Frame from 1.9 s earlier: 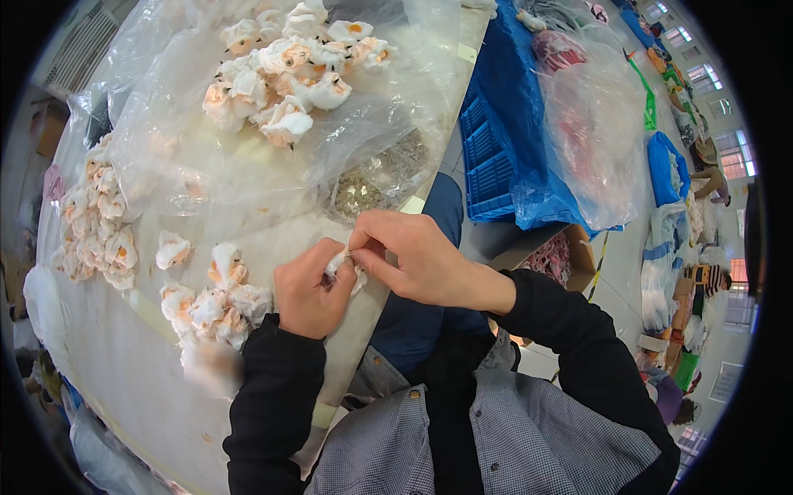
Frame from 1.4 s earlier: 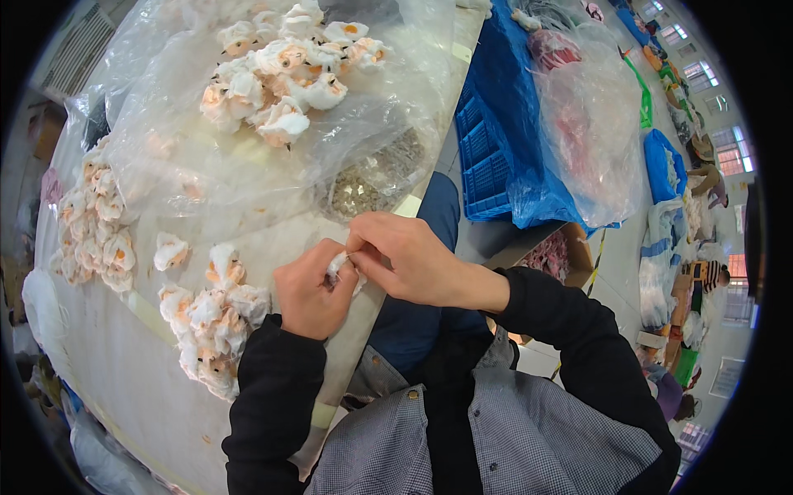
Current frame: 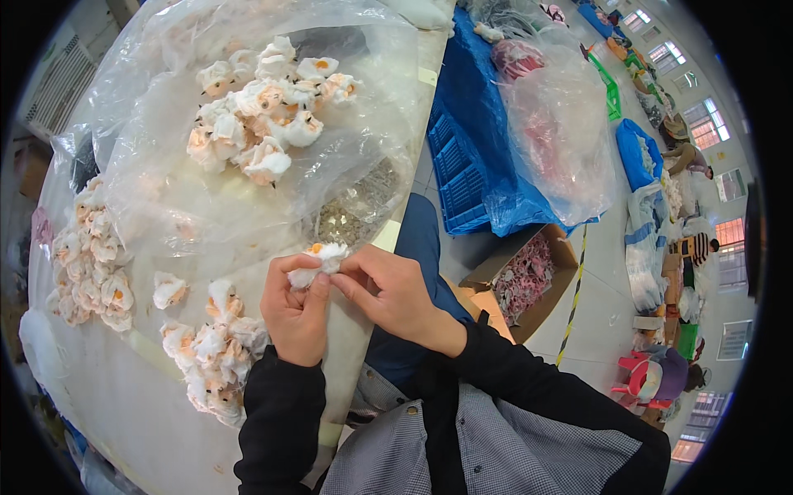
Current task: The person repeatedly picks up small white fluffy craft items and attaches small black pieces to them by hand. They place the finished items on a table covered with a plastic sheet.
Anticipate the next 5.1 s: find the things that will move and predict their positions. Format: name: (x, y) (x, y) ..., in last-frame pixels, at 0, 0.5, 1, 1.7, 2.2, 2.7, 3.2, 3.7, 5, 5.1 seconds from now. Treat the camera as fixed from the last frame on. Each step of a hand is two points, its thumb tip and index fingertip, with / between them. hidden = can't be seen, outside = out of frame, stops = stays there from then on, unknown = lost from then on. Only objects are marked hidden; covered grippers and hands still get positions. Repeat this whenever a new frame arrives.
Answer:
white and peach fluffy craft item: (318, 264) (343, 290) (348, 312) (317, 296) (313, 288) (323, 294) (331, 303) (332, 300) (333, 303) (334, 309)
left hand: (327, 276)/(314, 260) (361, 291)/(350, 280) (362, 306)/(359, 303) (320, 286)/(320, 286) (316, 280)/(317, 280) (330, 288)/(326, 281) (340, 297)/(339, 290) (345, 294)/(343, 288) (352, 298)/(351, 289) (353, 303)/(349, 295)
right hand: (338, 282)/(346, 273) (352, 306)/(351, 299) (373, 300)/(376, 300) (333, 238)/(334, 228) (337, 235)/(341, 226) (352, 260)/(354, 261) (354, 276)/(357, 287) (359, 289)/(359, 280) (364, 296)/(362, 285) (373, 306)/(372, 296)

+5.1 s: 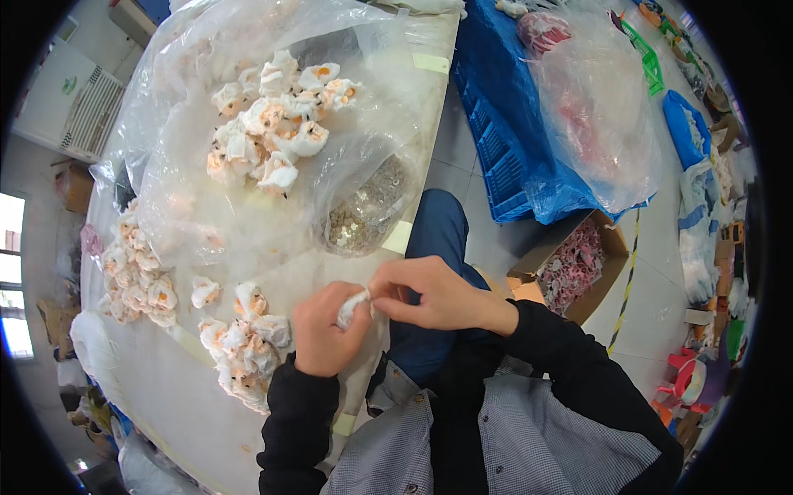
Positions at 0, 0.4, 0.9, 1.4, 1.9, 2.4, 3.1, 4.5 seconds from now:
white and peach fluffy craft item: (354, 307) (243, 146) stops
white and peach fluffy craft item: (206, 292) (206, 292) (206, 292) (225, 288) (349, 266) (356, 269) (351, 276) (360, 298)
left hand: (363, 304)/(361, 296) (224, 183)/(189, 142) (171, 299)/(158, 281) (230, 297)/(218, 276) (353, 282)/(340, 244) (347, 282)/(343, 250) (342, 278)/(343, 262) (369, 292)/(369, 282)
right hand: (381, 308)/(381, 298) (419, 295)/(413, 288) (448, 266)/(443, 273) (414, 289)/(407, 285) (373, 278)/(368, 261) (378, 283)/(364, 253) (379, 276)/(380, 260) (376, 286)/(380, 281)

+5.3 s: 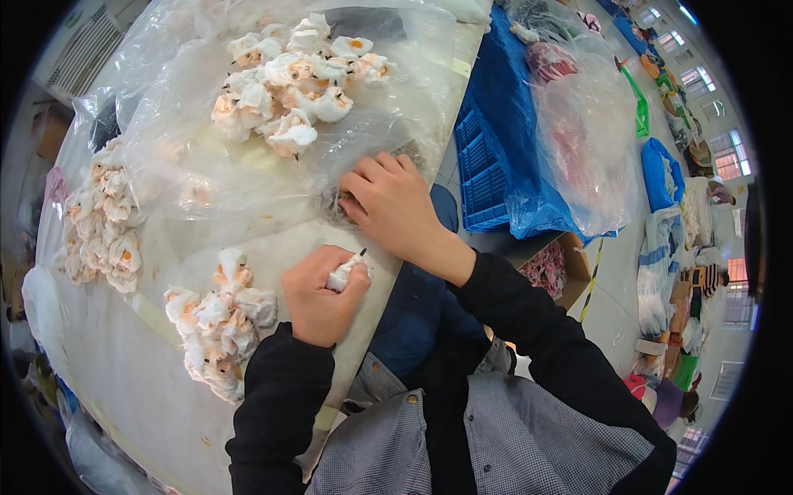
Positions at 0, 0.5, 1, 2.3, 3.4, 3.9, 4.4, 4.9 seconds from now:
white and peach fluffy craft item: (346, 273) (339, 269) (343, 272) (364, 285) (350, 242) (341, 248) (361, 257) (356, 258)
left hand: (360, 266)/(354, 266) (351, 263)/(347, 262) (355, 265)/(352, 258) (371, 280)/(373, 269) (358, 265)/(349, 244) (340, 254)/(332, 245) (351, 261)/(356, 252) (354, 260)/(351, 251)
right hand: (346, 202)/(348, 191) (360, 201)/(361, 194) (367, 235)/(356, 232) (383, 273)/(390, 264) (375, 261)/(380, 250) (375, 265)/(380, 258) (371, 257)/(370, 250) (369, 255)/(371, 249)

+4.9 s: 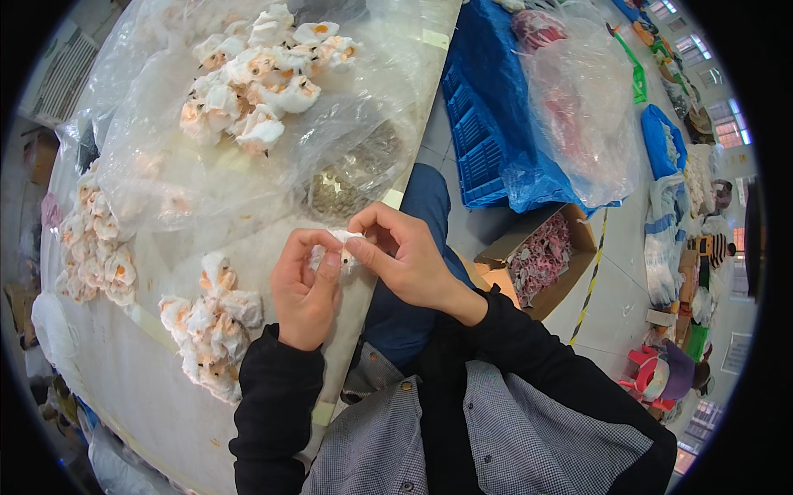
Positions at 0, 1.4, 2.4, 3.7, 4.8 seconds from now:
white and peach fluffy craft item: (338, 250) (349, 268) (341, 263) (330, 262) (334, 264)
left hand: (335, 253)/(332, 244) (359, 263)/(359, 252) (341, 260)/(338, 254) (330, 255)/(331, 252) (337, 256)/(336, 257)
right hand: (350, 246)/(354, 239) (365, 255)/(369, 249) (351, 203)/(356, 200) (321, 206)/(323, 188) (348, 240)/(350, 233)

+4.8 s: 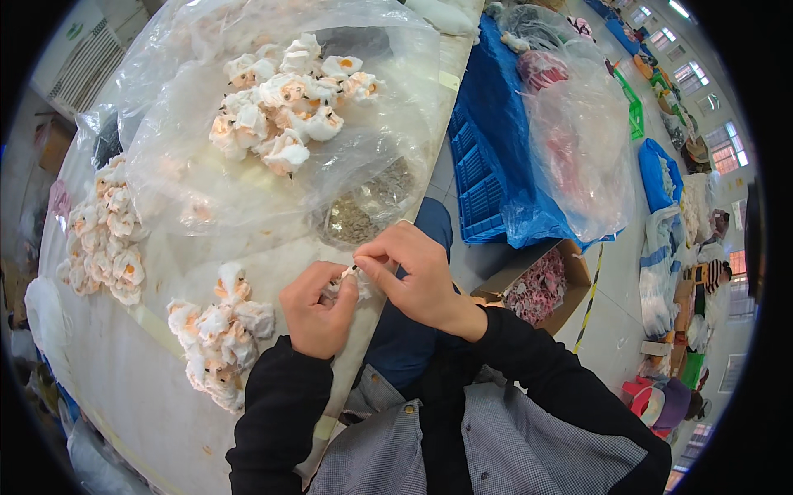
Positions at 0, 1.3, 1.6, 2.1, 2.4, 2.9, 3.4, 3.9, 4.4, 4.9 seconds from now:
white and peach fluffy craft item: (347, 283) (351, 287) (346, 284) (309, 250) (236, 93) hidden hidden hidden hidden hidden
left hand: (350, 277)/(348, 277) (354, 286)/(355, 279) (352, 282)/(353, 275) (328, 239)/(320, 237) (252, 92)/(240, 62) outside unknown
right hand: (362, 262)/(365, 256) (364, 283)/(370, 276) (360, 280)/(364, 272) (367, 302)/(372, 295) (342, 271)/(359, 285) (336, 263)/(332, 264) (326, 280)/(338, 285) (322, 283)/(332, 288) (324, 289)/(336, 294) (321, 284)/(331, 287)

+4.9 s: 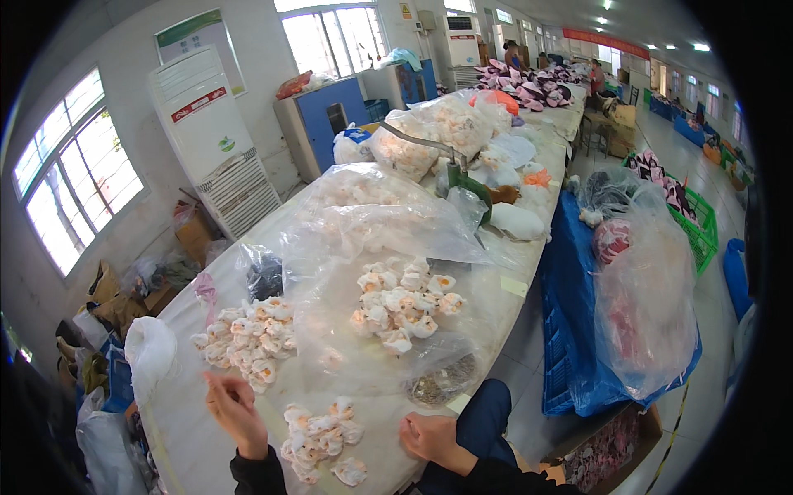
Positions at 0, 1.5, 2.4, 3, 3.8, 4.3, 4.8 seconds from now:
white and peach fluffy craft item: (297, 417) (297, 417) (421, 411) (440, 418) (429, 417) (440, 416) (437, 417)
left hand: (203, 372)/(241, 387) (285, 402)/(270, 385) (414, 407)/(409, 395) (442, 428)/(440, 399) (425, 410)/(425, 395) (434, 426)/(434, 400) (428, 426)/(436, 412)
right hand: (401, 423)/(407, 427) (412, 421)/(417, 426) (436, 414)/(433, 411) (452, 400)/(446, 399) (439, 419)/(441, 421) (448, 411)/(452, 410) (445, 412)/(451, 410)

